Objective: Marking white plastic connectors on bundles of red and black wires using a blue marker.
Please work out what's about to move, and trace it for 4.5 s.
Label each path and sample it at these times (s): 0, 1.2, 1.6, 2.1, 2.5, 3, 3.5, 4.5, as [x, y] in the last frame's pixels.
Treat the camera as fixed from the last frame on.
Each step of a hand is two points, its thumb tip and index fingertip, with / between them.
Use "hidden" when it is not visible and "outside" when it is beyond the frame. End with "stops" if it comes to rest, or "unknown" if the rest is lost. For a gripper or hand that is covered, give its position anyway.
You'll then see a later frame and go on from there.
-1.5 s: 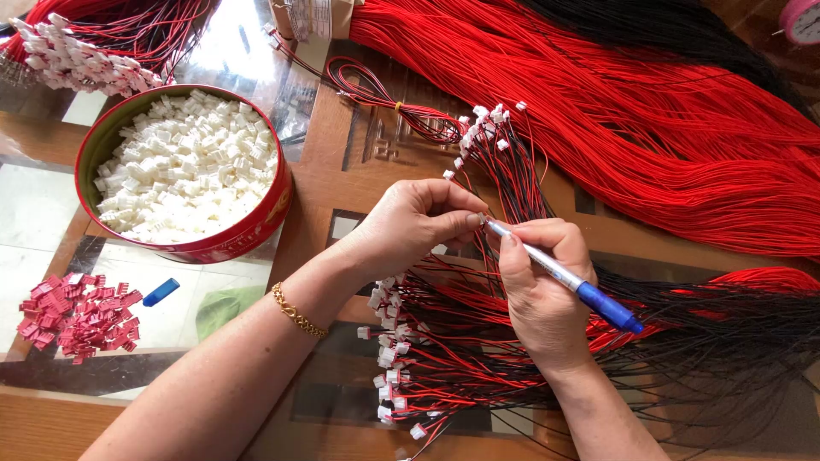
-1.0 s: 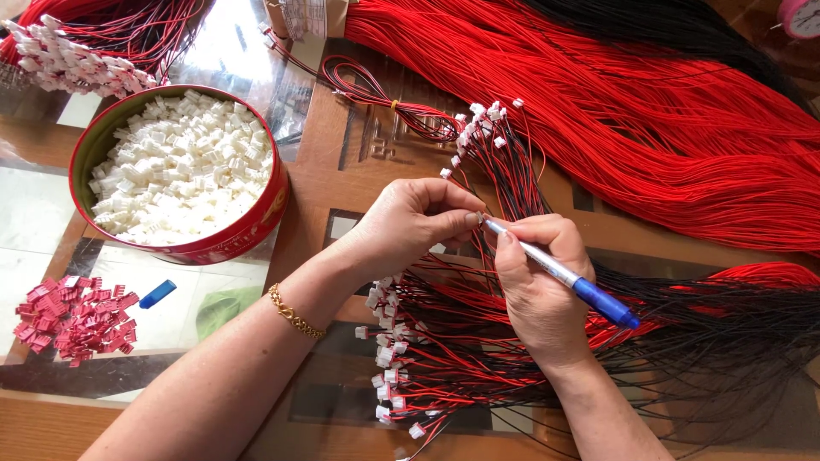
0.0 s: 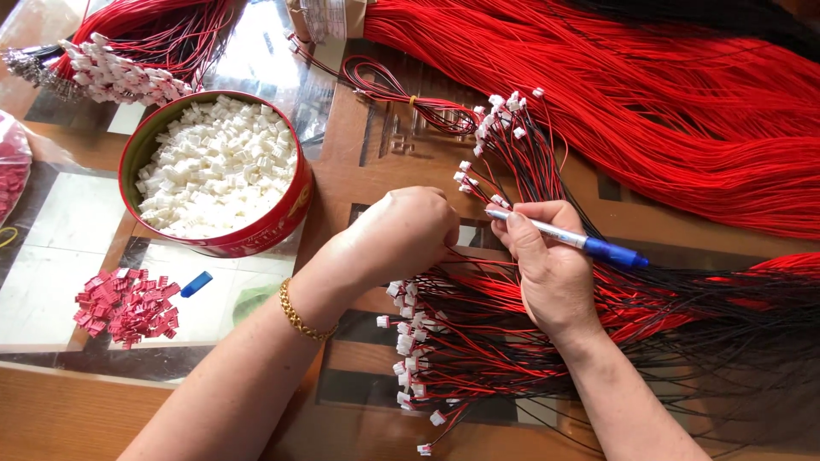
blue and silver marker: [568, 238] [570, 256] [569, 256] [569, 258] [566, 258] [545, 247] [550, 237] [559, 249]
red and black wire with white connector: [456, 252] [486, 212] [486, 216] [486, 217] [486, 217] [468, 206] hidden hidden
red and black wire with white connector: hidden hidden hidden hidden hidden hidden [437, 237] [474, 211]
left hand: [442, 249]/[444, 247] [483, 213]/[479, 190] [481, 217]/[476, 195] [480, 218]/[475, 197] [481, 218]/[477, 196] [454, 204]/[464, 193] [430, 239]/[426, 243] [467, 207]/[472, 185]
right hand: [511, 216]/[517, 212] [512, 229]/[521, 230] [510, 229]/[518, 233] [509, 230]/[518, 232] [507, 229]/[516, 232] [488, 234]/[494, 228] [489, 218]/[497, 213] [506, 220]/[512, 219]

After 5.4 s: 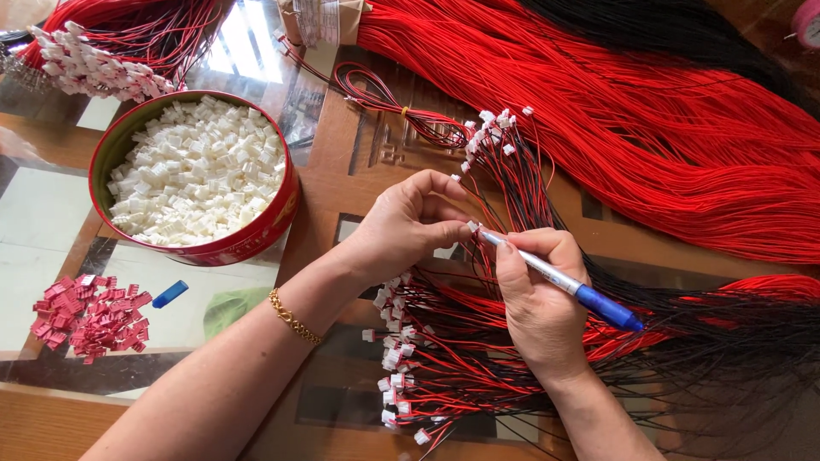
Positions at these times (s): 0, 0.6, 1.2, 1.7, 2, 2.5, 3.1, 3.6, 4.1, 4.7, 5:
blue and silver marker: [561, 279] [558, 281] [575, 296] [552, 268] [555, 268] [568, 280] [562, 279] [560, 280] [560, 278] [538, 270] [539, 268]
red and black wire with white connector: hidden hidden hidden hidden [420, 267] [477, 233] [473, 233] [474, 235] [474, 235] [461, 214] hidden
left hand: [474, 230]/[468, 197] [475, 237]/[463, 207] [470, 235]/[459, 206] [424, 244]/[416, 242] [403, 253]/[407, 251] [469, 227]/[468, 216] [466, 241]/[475, 225] [468, 243]/[475, 228] [467, 243]/[475, 228] [452, 217]/[456, 194] [415, 261]/[421, 256]
right hand: [504, 248]/[514, 249] [499, 250]/[507, 252] [513, 248]/[522, 256] [489, 248]/[494, 243] [495, 247]/[502, 242] [508, 245]/[516, 245] [505, 249]/[513, 248] [500, 250]/[507, 249] [498, 249]/[505, 249] [480, 251]/[483, 246] [477, 246]/[484, 240]

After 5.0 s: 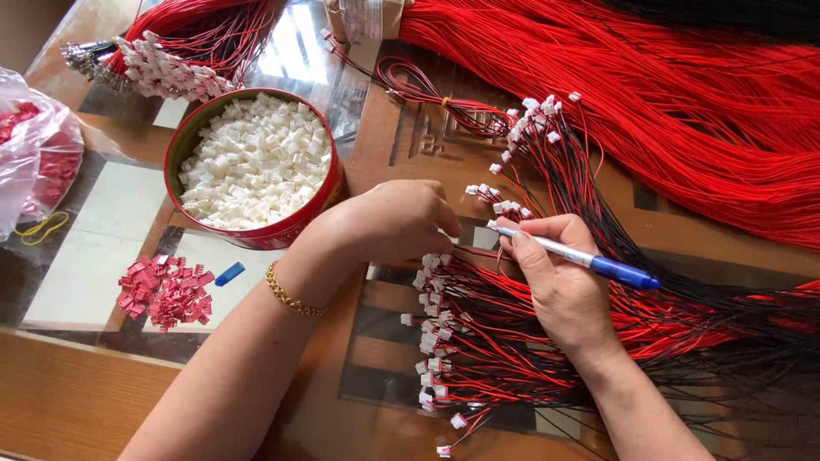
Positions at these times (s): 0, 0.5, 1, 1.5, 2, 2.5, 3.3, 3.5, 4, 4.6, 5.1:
blue and silver marker: [575, 256] [576, 255] [578, 254] [588, 263] [588, 257] [588, 259] [570, 262] [573, 259] [578, 257] [587, 263] [579, 272]
red and black wire with white connector: hidden hidden [453, 248] [491, 211] [501, 213] [502, 214] [504, 203] hidden hidden hidden hidden
red and black wire with white connector: hidden hidden hidden hidden hidden hidden hidden hidden [476, 243] [490, 220] [496, 219]
left hand: [448, 247]/[454, 243] [453, 254]/[453, 249] [442, 247]/[460, 252] [485, 212]/[491, 202] [501, 217]/[506, 205] [502, 221]/[506, 210] [495, 205]/[499, 192] [475, 215]/[473, 204] [466, 234]/[475, 237] [486, 216]/[498, 200] [492, 221]/[491, 197]
right hand: [510, 232]/[518, 227] [513, 233]/[518, 230] [516, 231]/[521, 228] [522, 230]/[531, 230] [532, 229]/[537, 231] [527, 229]/[533, 230] [508, 243]/[515, 242] [507, 234]/[513, 233] [517, 230]/[522, 227] [527, 228]/[531, 227] [524, 238]/[533, 239]

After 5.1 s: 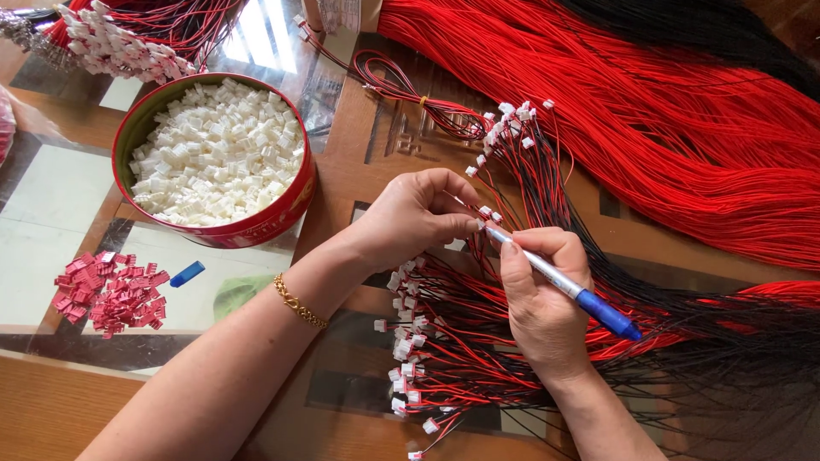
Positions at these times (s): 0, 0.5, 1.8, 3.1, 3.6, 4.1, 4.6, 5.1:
blue and silver marker: [564, 282] [568, 281] [561, 267] [575, 263] [563, 276] [561, 278] [567, 279] [543, 269]
red and black wire with white connector: hidden hidden hidden [476, 228] [476, 223] [480, 226] [484, 226] [470, 211]
left hand: [477, 228]/[476, 203] [480, 231]/[472, 209] [438, 230]/[436, 224] [476, 219]/[479, 210] [474, 220]/[475, 198] [480, 225]/[476, 202] [478, 225]/[474, 202] [462, 215]/[466, 200]
right hand: [511, 246]/[519, 247] [510, 244]/[519, 247] [504, 242]/[508, 238] [524, 231]/[527, 225] [510, 242]/[520, 244] [506, 244]/[513, 245] [513, 242]/[518, 245] [489, 250]/[491, 246]

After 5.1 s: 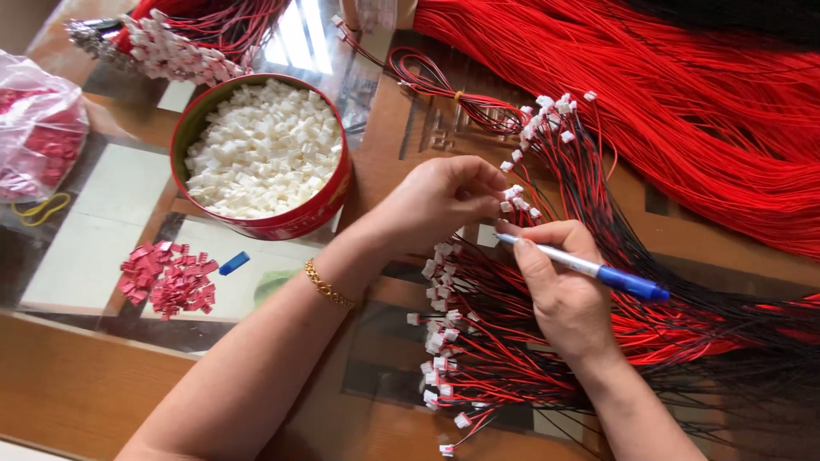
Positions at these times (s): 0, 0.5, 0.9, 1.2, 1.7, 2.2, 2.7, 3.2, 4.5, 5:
blue and silver marker: [582, 266] [588, 262] [589, 260] [591, 260] [609, 270] [603, 269] [603, 271] [602, 271] [639, 238] [659, 263]
red and black wire with white connector: hidden hidden [457, 239] [479, 224] [515, 207] [513, 210] [515, 215] [515, 217] hidden hidden
red and black wire with white connector: hidden hidden hidden hidden hidden hidden hidden hidden [512, 232] [555, 209]
left hand: [496, 210]/[501, 195] [442, 239]/[448, 246] [427, 235]/[454, 242] [468, 216]/[484, 221] [504, 209]/[511, 196] [512, 218]/[517, 197] [517, 229]/[522, 210] [512, 228]/[520, 208] [496, 227]/[511, 216] [542, 205]/[552, 193]
right hand: [524, 246]/[526, 242] [522, 237]/[526, 235] [524, 234]/[529, 231] [534, 233]/[538, 227] [557, 234]/[563, 236] [543, 233]/[551, 235] [547, 232]/[553, 235] [545, 234]/[552, 237] [586, 214]/[587, 211] [611, 225]/[613, 222]

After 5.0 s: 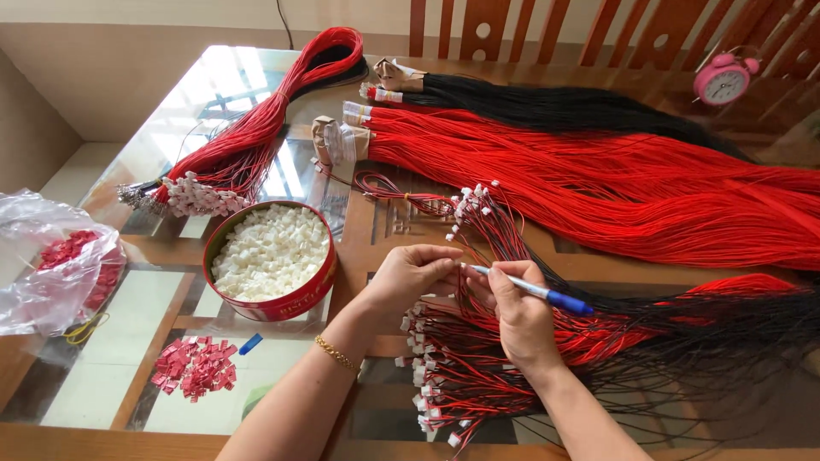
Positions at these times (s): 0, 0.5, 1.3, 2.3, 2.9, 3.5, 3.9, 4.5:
blue and silver marker: [532, 288] [518, 290] [512, 291] [507, 284] [511, 295] [508, 295] [506, 295] [517, 297]
red and black wire with white connector: hidden hidden hidden [431, 281] [448, 263] stops
left hand: [451, 263]/[458, 254] [452, 267]/[455, 256] [453, 269]/[453, 257] [424, 278]/[422, 275] [440, 268]/[450, 256] [442, 263]/[445, 245] [444, 266]/[447, 252] [439, 263]/[442, 246]
right hand: [495, 268]/[498, 266] [476, 274]/[483, 272] [470, 272]/[476, 272] [465, 268]/[470, 267] [469, 278]/[474, 273] [466, 278]/[472, 273] [465, 278]/[469, 274] [473, 277]/[479, 274]

